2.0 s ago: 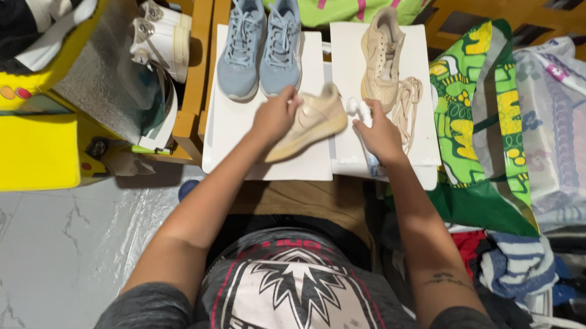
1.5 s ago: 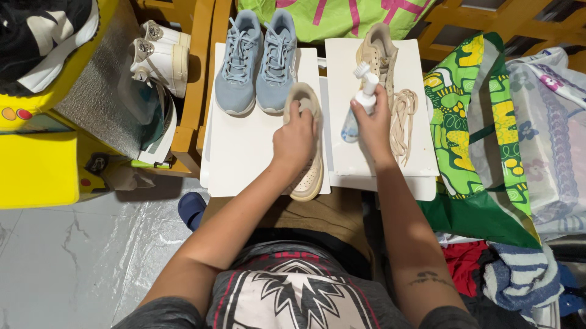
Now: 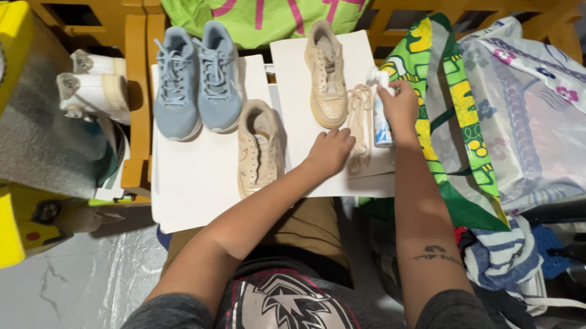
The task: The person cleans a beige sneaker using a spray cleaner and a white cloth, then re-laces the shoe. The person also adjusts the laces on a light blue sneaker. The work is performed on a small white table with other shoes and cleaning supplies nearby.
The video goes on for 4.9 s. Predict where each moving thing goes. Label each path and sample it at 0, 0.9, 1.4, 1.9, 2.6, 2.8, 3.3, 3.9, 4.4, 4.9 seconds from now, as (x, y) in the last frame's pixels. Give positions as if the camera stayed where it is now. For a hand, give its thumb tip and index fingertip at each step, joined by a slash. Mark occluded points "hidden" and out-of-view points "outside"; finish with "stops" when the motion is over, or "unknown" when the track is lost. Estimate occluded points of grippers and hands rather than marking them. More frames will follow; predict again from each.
white and blue spray cleaner bottle: (382, 114) (368, 123) (351, 133) stops
beige shoelace: (357, 133) (338, 120) (272, 95) (248, 81) (247, 101) (218, 120) (196, 180) (97, 164) (130, 215) (187, 209)
left hand: (344, 151)/(349, 142) (324, 80)/(324, 83) (258, 40)/(264, 47) (128, 46)/(150, 50) (80, 118)/(83, 115) (110, 116)/(123, 126) (179, 122)/(180, 110) (20, 116)/(17, 102) (144, 153)/(150, 144) (172, 145)/(179, 147)
right hand: (379, 90)/(391, 89) (334, 120)/(336, 99) (291, 93)/(282, 87) (304, 77)/(301, 85) (417, 65)/(409, 70) (419, 71)/(414, 79) (224, 159)/(215, 141) (168, 140)/(161, 139) (160, 150)/(172, 147) (192, 119)/(181, 139)

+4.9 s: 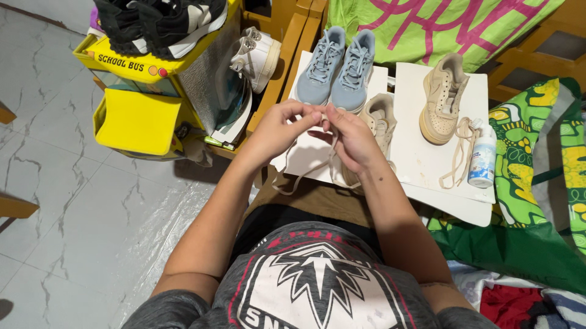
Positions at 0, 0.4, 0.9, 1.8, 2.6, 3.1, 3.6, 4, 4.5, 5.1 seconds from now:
beige shoelace: (320, 160) (320, 150) (321, 131) (325, 150) (336, 127) (323, 121) (325, 150) (342, 140) (339, 126) (327, 124)
left hand: (317, 117)/(316, 123) (312, 108)/(318, 116) (291, 104)/(297, 112) (284, 144)/(279, 142) (311, 118)/(313, 120) (266, 106)/(268, 112) (339, 136)/(342, 141) (332, 137)/(327, 142) (301, 117)/(299, 122) (275, 110)/(274, 115)
right hand: (332, 107)/(316, 119) (332, 118)/(325, 136) (345, 127)/(340, 139) (369, 128)/(363, 136) (368, 132)/(362, 140) (387, 130)/(380, 135) (347, 138)/(340, 142) (357, 140)/(349, 147) (384, 133)/(377, 140) (388, 134)/(378, 137)

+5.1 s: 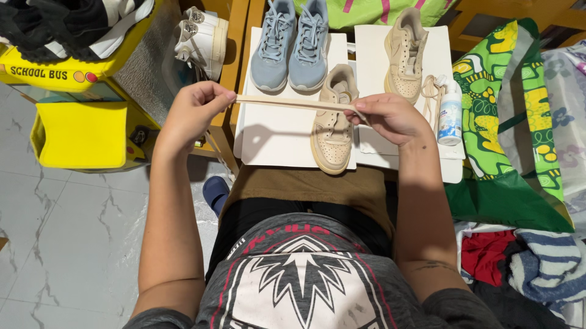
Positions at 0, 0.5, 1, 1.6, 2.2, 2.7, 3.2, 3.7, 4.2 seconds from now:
beige shoelace: (293, 102) (285, 119) (318, 115) (328, 152) (263, 158) (262, 162) (261, 154) (263, 153) (265, 151)
left hand: (232, 94)/(233, 99) (233, 112)/(229, 116) (317, 119)/(317, 121) (247, 84)/(252, 86) (328, 146)/(330, 140) (331, 153)/(332, 144) (327, 152)/(331, 146) (324, 146)/(328, 139) (329, 143)/(328, 139)
right hand: (361, 103)/(351, 109) (344, 119)/(343, 122) (348, 103)/(333, 104) (439, 98)/(433, 100) (345, 148)/(346, 152) (340, 153)/(345, 160) (339, 154)/(340, 158) (336, 148)/(333, 129) (344, 140)/(340, 132)

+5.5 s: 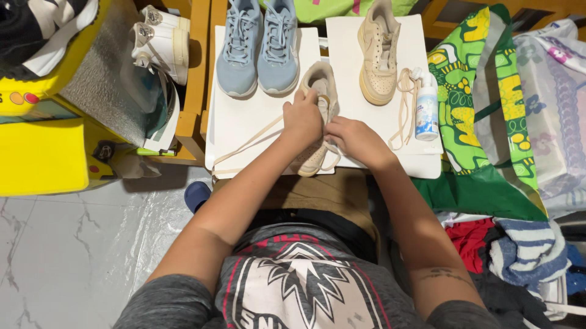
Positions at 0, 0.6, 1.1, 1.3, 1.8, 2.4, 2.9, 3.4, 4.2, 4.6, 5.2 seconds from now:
beige shoelace: (249, 144) (246, 146) (247, 158) (248, 155) (242, 147) (242, 148) (244, 155) (340, 89) (286, 151) (292, 151) (244, 166)
left hand: (318, 124)/(314, 115) (321, 116)/(322, 100) (318, 163)/(319, 121) (317, 161)/(320, 120) (302, 94)/(302, 85) (310, 157)/(316, 122) (315, 144)/(315, 142) (314, 145)/(311, 145) (319, 109)/(320, 97) (302, 119)/(299, 116) (303, 144)/(302, 144)
right hand: (326, 139)/(325, 134) (323, 131)/(322, 128) (347, 63)/(342, 67) (377, 19)/(370, 17) (318, 137)/(324, 131) (321, 122)/(325, 122) (324, 125)/(328, 123) (355, 42)/(359, 45) (330, 105)/(332, 103) (330, 102)/(322, 118) (313, 131)/(317, 141)

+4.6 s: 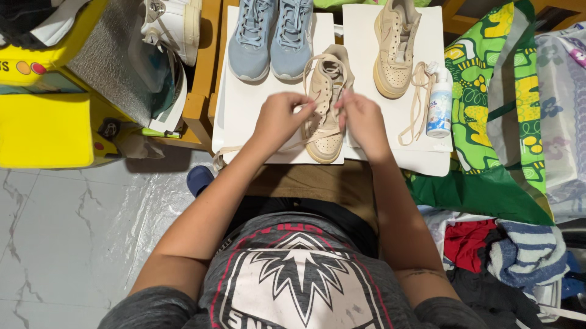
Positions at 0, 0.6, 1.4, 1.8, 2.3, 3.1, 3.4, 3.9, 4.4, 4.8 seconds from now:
beige shoelace: (302, 140) (251, 152) (250, 152) (248, 154) (247, 155) (302, 151) (299, 152) (333, 106) (354, 87) (313, 141)
left hand: (315, 108)/(312, 104) (313, 134)/(312, 134) (318, 134)/(312, 135) (318, 132)/(311, 134) (323, 135)/(310, 131) (323, 137)/(334, 104) (314, 143)/(326, 108) (313, 134)/(323, 112) (325, 139)/(327, 114) (315, 124)/(331, 109)
right hand: (346, 92)/(335, 109) (324, 122)/(327, 132) (322, 121)/(323, 130) (326, 129)/(322, 127) (323, 131)/(325, 125) (322, 130)/(319, 127) (326, 127)/(327, 124) (356, 85)/(349, 88) (435, 0)/(426, 7) (338, 113)/(336, 106)

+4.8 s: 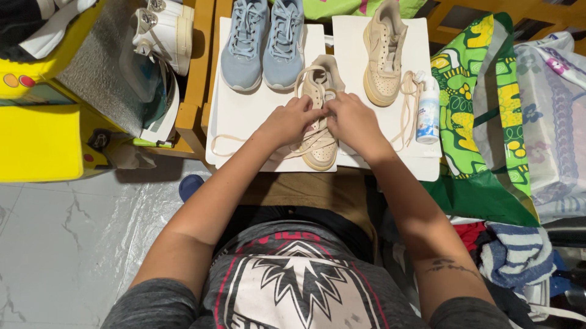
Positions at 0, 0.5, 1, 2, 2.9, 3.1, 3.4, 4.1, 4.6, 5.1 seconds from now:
beige shoelace: (307, 146) (306, 146) (339, 93) (331, 109) (336, 141) (341, 137) (345, 120) (348, 98) stops
left hand: (308, 129)/(323, 114) (309, 126)/(319, 113) (313, 124)/(316, 121) (313, 123)/(317, 121) (319, 149)/(324, 147) (309, 140)/(314, 132) (317, 135)/(321, 130) (328, 114)/(328, 107) (321, 138)/(322, 133) (325, 121)/(323, 121)
right hand: (331, 118)/(328, 112) (319, 131)/(322, 128) (387, 50)/(381, 49) (344, 88)/(343, 92) (349, 148)/(348, 143) (378, 127)/(370, 127) (347, 122)/(348, 115) (339, 119)/(342, 119) stops

